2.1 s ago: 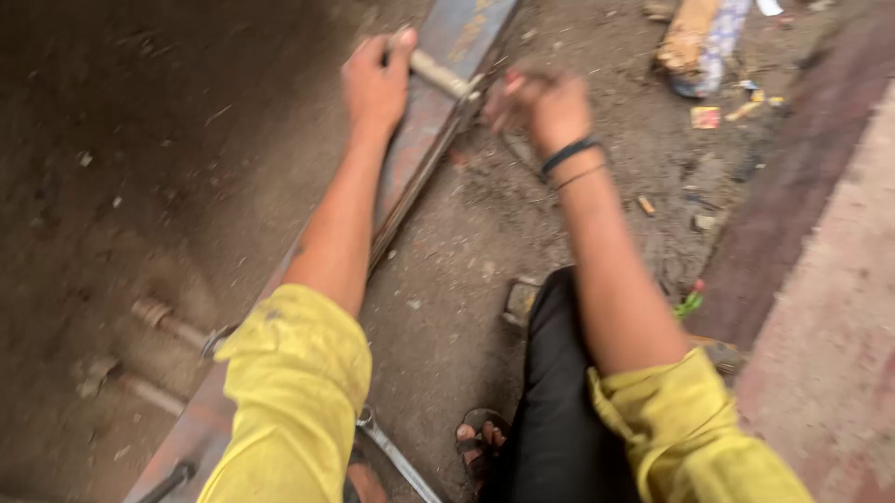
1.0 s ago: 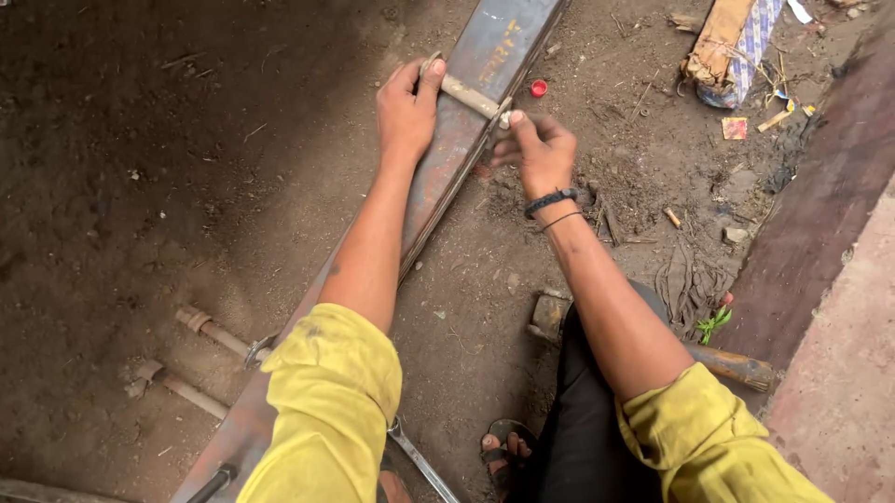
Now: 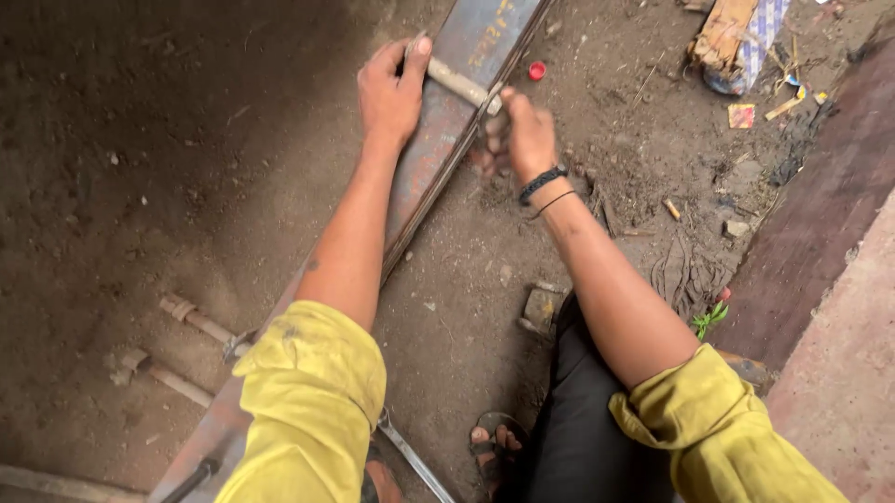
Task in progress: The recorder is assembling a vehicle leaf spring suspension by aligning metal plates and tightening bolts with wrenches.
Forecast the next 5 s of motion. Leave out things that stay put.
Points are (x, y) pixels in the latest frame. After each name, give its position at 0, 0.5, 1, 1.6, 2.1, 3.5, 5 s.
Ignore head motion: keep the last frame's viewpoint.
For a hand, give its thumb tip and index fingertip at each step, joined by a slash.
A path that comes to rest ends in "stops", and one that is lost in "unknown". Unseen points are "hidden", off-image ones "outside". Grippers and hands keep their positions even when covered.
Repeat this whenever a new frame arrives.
small hex nut: (495, 105) (491, 101) (497, 102) (524, 100) (541, 68) stops
sledge hammer: (541, 309) (541, 309) (541, 309) (541, 309) (541, 309) (580, 67) hidden
left hand: (427, 41)/(419, 40) (422, 49)/(410, 56) unknown
right hand: (508, 93)/(503, 121) (505, 88)/(509, 106) (510, 90)/(509, 97) (488, 94)/(478, 111) (586, 108)/(572, 116) (477, 119)/(475, 136) unknown

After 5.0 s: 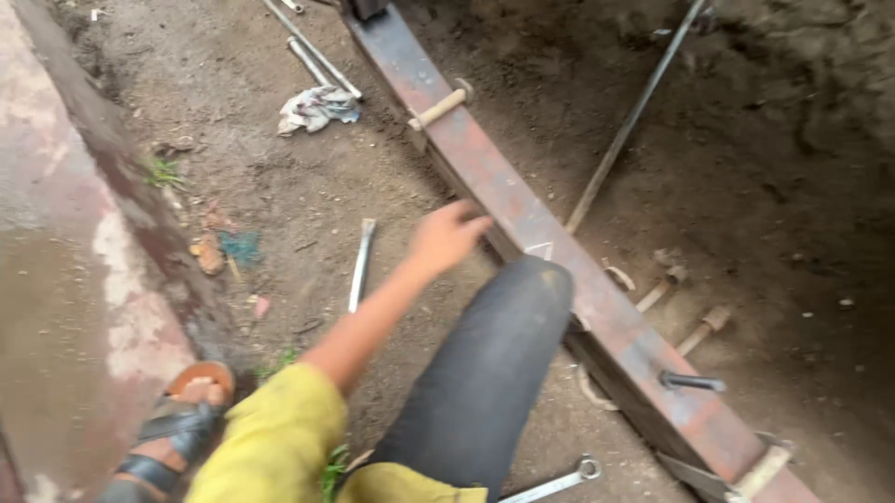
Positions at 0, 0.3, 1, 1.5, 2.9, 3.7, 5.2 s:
large ring wrench: (538, 490) (538, 490) outside (585, 464) outside outside outside
left hand: (490, 221)/(480, 212) (722, 325)/(718, 287) (670, 317)/(648, 292) (668, 310)/(658, 279) (688, 491)/(688, 468) (675, 475)/(671, 453) (504, 427)/(515, 404)

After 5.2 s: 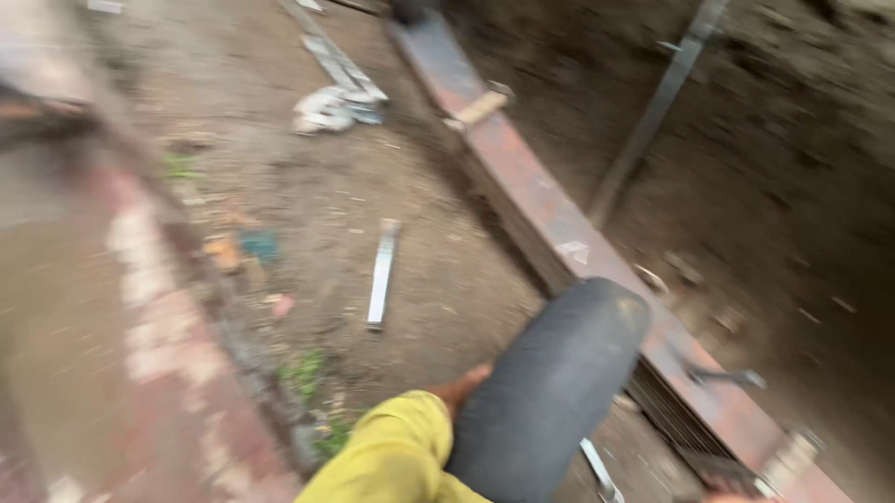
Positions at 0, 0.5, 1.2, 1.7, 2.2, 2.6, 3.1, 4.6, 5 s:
slim ring wrench: hidden hidden hidden hidden (395, 210) (422, 224) (422, 224) outside outside
left hand: (515, 381)/(522, 361) (516, 389)/(530, 370) (531, 402)/(538, 384) (525, 378)/(525, 363) (397, 286)/(383, 299) (406, 235)/(416, 200) (409, 209)/(412, 202) (489, 262)/(477, 242) (543, 298)/(537, 258)

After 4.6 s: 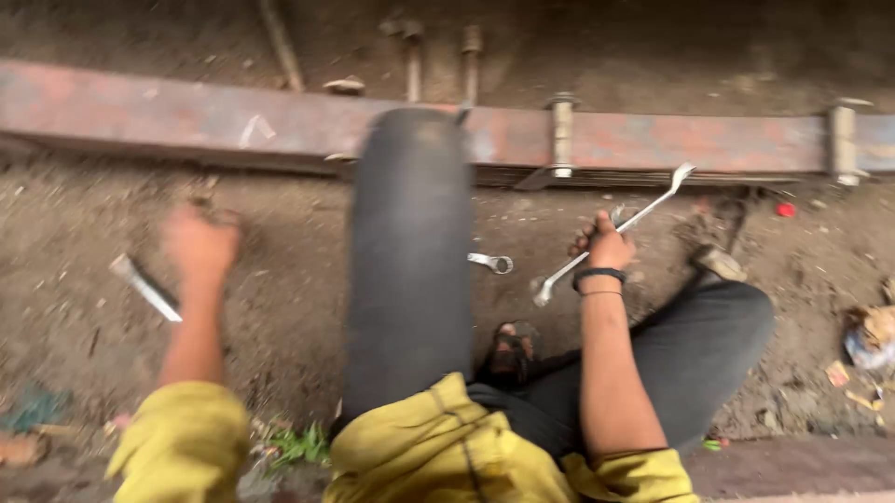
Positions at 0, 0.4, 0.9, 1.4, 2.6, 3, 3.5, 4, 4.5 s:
slim ring wrench: (615, 233) (577, 251) hidden hidden (497, 260) stops
long clamp bolt: hidden hidden hidden (186, 207) hidden (390, 204) (363, 202) (359, 205) (335, 45)
small hex nut: hidden hidden hidden (218, 222) hidden (411, 218) (386, 211) (387, 220) (409, 225)
left hand: (225, 214)/(198, 209) (338, 187)/(302, 161) (331, 185)/(318, 163) (230, 219)/(215, 217) (437, 202)/(438, 190) (394, 220)/(392, 207) (380, 195)/(369, 179) (322, 147)/(301, 131) (346, 42)/outside
right hand: (597, 214)/(597, 226) (572, 246)/(577, 250) (562, 245)/(564, 255) (514, 237)/(511, 247) (412, 231)/(400, 229) (423, 220)/(415, 222) (396, 213)/(396, 203) (393, 209)/(390, 213) (409, 221)/(411, 229)

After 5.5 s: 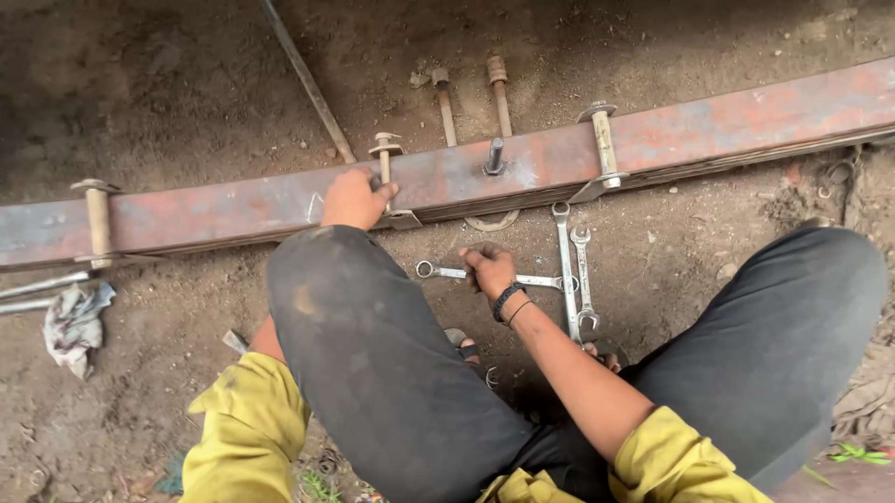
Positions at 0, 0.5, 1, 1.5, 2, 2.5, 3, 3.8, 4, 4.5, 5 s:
small hex nut: (466, 254) (451, 261) (402, 228) (383, 210) (383, 216) (381, 213) (380, 211) (384, 217) (388, 218) (387, 217) (395, 204)
left hand: (395, 188)/(374, 190) (407, 194)/(390, 192) (421, 159)/(396, 138) (404, 143)/(379, 137) (402, 141)/(378, 137) (397, 139)/(377, 138) (398, 139)/(378, 138) (395, 139)/(376, 136) stops
right hand: (464, 250)/(468, 259) (447, 256)/(456, 252) (404, 238)/(407, 231) (404, 225)/(387, 228) (391, 230)/(384, 230) (397, 230)/(394, 228) (404, 223)/(387, 231) (413, 223)/(396, 230) (414, 227)/(399, 239) (408, 221)/(393, 228) (402, 213)/(384, 226)

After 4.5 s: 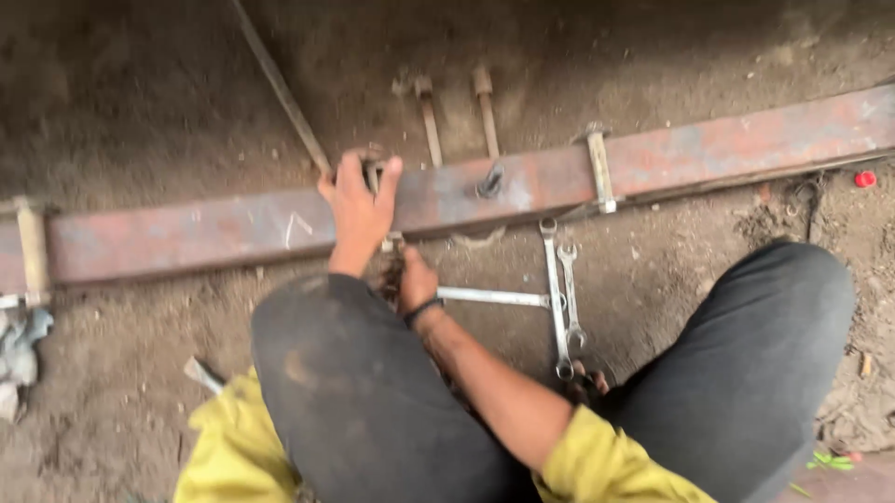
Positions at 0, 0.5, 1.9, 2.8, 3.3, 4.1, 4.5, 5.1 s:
slim ring wrench: (557, 299) (557, 299) (668, 253) (791, 184) outside outside (817, 185) outside
open-end wrench: (572, 296) (572, 296) (661, 233) (824, 150) outside (869, 53) (850, 52) (888, 111)
long clamp bolt: (376, 190) (377, 183) hidden (492, 165) stops
small hex nut: hidden hidden outside outside outside outside (848, 150) outside
small hex nut: (389, 246) (405, 239) hidden (503, 204) stops
left hand: (396, 159)/(374, 148) (398, 156)/(374, 149) (733, 195)/(690, 161) (862, 148)/(839, 122) outside (876, 63)/(891, 63) (874, 58)/(882, 60) (878, 138)/(890, 103)
right hand: (401, 240)/(385, 247) (397, 233)/(378, 247) (662, 239)/(665, 233) (837, 146)/(821, 131) outside outside (840, 185)/(822, 179) outside

